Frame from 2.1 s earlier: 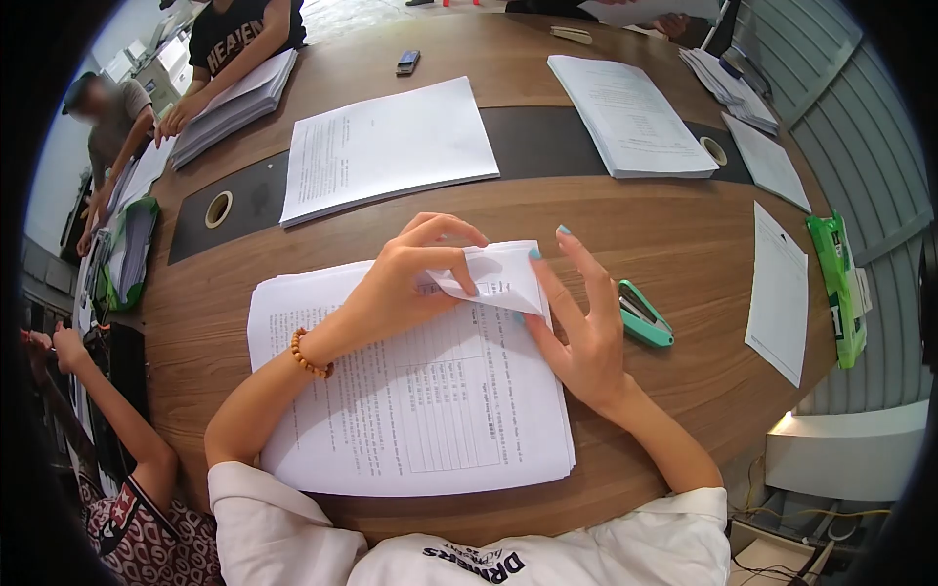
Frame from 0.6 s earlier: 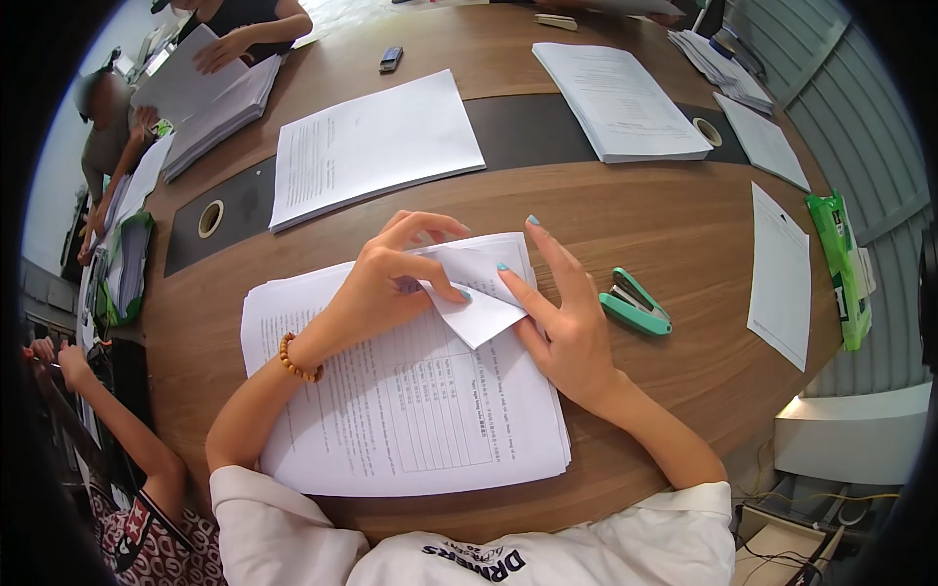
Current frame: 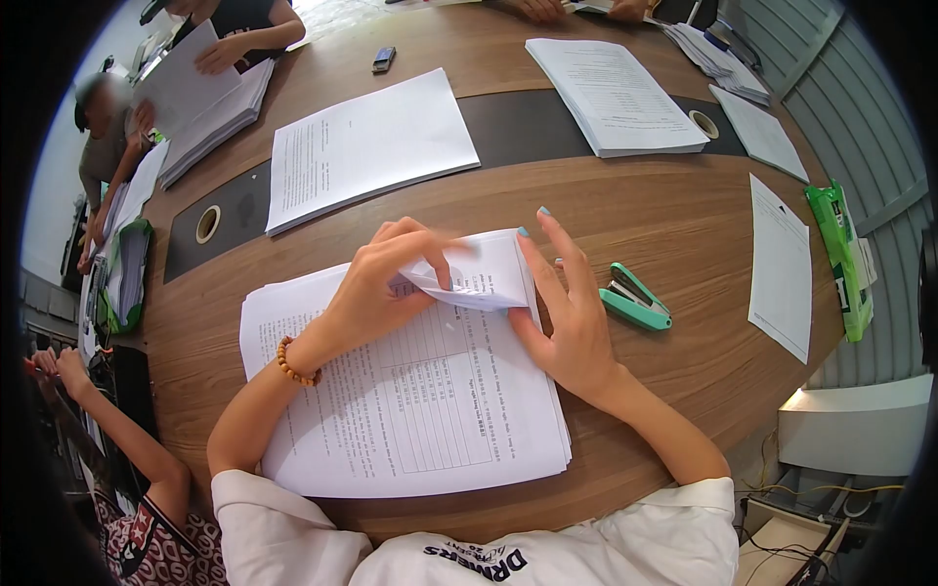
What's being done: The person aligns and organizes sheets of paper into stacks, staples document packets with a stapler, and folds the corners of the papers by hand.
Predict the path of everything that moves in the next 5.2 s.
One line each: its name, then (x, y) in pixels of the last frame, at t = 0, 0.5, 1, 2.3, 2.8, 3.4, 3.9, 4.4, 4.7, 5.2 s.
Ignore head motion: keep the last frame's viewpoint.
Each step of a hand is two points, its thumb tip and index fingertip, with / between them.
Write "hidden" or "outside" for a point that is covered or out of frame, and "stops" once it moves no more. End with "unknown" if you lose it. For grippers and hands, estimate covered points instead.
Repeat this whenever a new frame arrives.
left hand: (440, 293)/(460, 289) (440, 293)/(459, 297) (438, 301)/(457, 301) (446, 296)/(463, 295) (437, 305)/(456, 303) (440, 289)/(461, 295) (440, 286)/(474, 233) (466, 256)/(490, 228) stops
right hand: (518, 307)/(520, 249) (514, 313)/(503, 268) (516, 312)/(509, 269) (517, 309)/(504, 274) (521, 313)/(525, 248) (519, 313)/(508, 271) (522, 292)/(520, 250) (525, 280)/(520, 242) (519, 281)/(520, 239) (516, 281)/(520, 233)

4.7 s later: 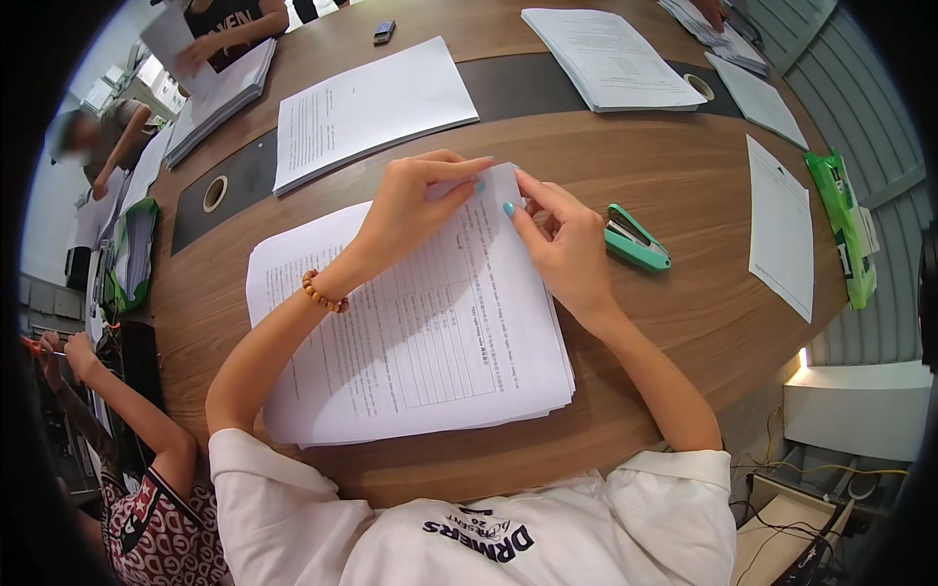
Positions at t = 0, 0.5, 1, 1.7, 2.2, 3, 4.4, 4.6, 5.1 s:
green stapler: (636, 242) (636, 242) (623, 233) (641, 211) (548, 183) (535, 185) (654, 236) stops
white printed paper packet: (410, 308) (412, 307) (396, 307) (411, 257) (392, 264) (380, 264) (322, 125) (373, 24) (316, 69)
left hand: (466, 191)/(489, 160) (469, 193)/(493, 162) (465, 195)/(485, 177) (456, 214)/(487, 169) (449, 203)/(487, 165) (456, 206)/(490, 169) (226, 90)/(243, 63) outside (214, 128)/(260, 123)
right hand: (517, 212)/(516, 174) (514, 213)/(516, 169) (607, 240)/(618, 205) (623, 222)/(634, 188) (530, 206)/(541, 179) (521, 205)/(534, 184) (626, 219)/(653, 158) (540, 38)/(502, 32) (340, 75)/(307, 69)

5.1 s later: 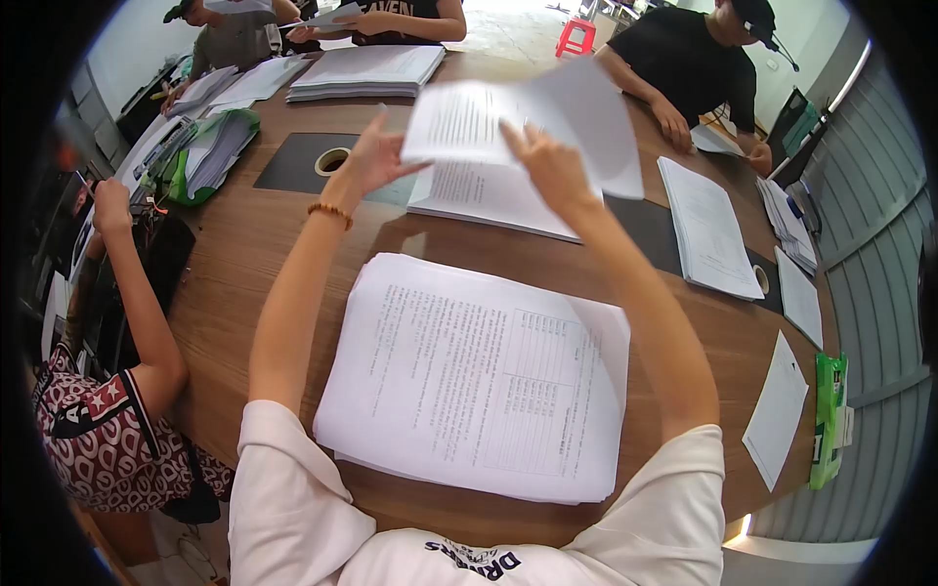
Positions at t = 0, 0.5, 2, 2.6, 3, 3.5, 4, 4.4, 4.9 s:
white printed paper packet: (520, 132) (506, 171) (539, 198) stops
white printed paper packet: (479, 374) (479, 374) (479, 374) (479, 374) (479, 374) (478, 386) stops
left hand: (390, 109)/(428, 135) (417, 176)/(415, 174) (573, 357)/(597, 305) (578, 361)/(602, 307) (583, 360)/(600, 309) (571, 361)/(601, 304) (563, 357)/(568, 348) (567, 357)/(568, 347) (564, 357)/(572, 335)
right hand: (530, 148)/(507, 124) (514, 207)/(500, 182) (629, 369)/(630, 340) (619, 372)/(625, 338) (615, 370)/(634, 330) (605, 370)/(623, 334) (609, 376)/(632, 326) (599, 382)/(623, 334) (604, 378)/(618, 341)

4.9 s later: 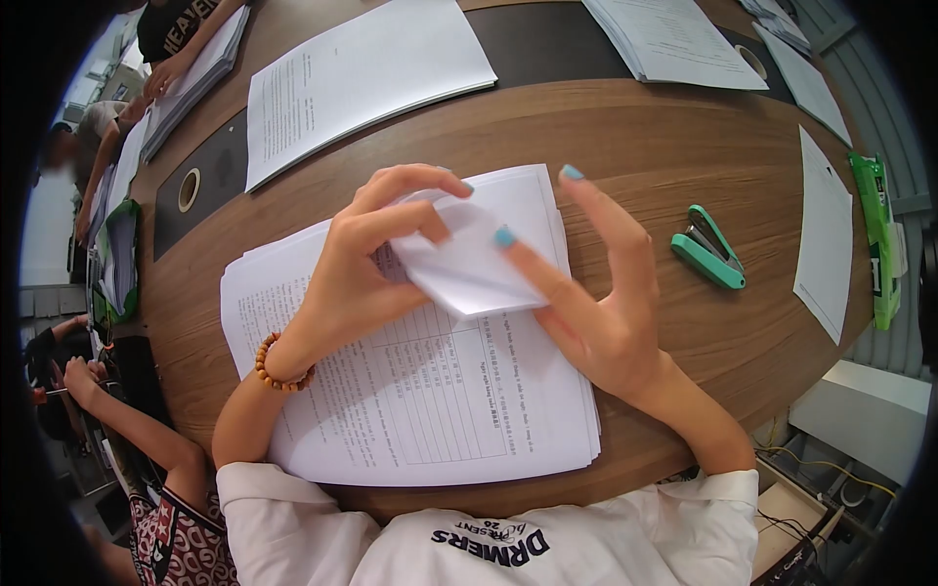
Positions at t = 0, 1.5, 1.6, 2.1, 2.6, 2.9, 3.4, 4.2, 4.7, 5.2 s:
left hand: (452, 289)/(441, 257) (455, 300)/(459, 285) (455, 306)/(463, 285) (448, 309)/(458, 287) (450, 300)/(464, 282) (447, 300)/(461, 266) (444, 308)/(463, 288) (426, 280)/(437, 273) (447, 260)/(475, 224) (451, 214)/(492, 161)
right hand: (537, 290)/(513, 240) (520, 300)/(522, 223) (523, 296)/(517, 227) (522, 298)/(539, 205) (527, 298)/(512, 235) (528, 293)/(527, 212) (525, 297)/(546, 204) (533, 299)/(531, 274) (533, 293)/(536, 281) (542, 249)/(541, 181)

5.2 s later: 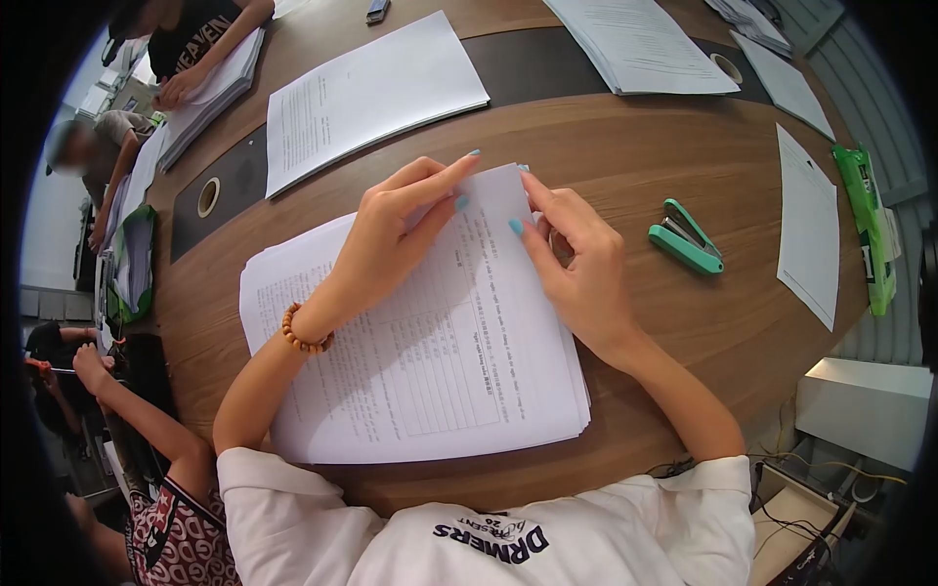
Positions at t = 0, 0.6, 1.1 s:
right hand: (524, 233)/(521, 177) (520, 230)/(521, 171) (667, 247)/(681, 207)

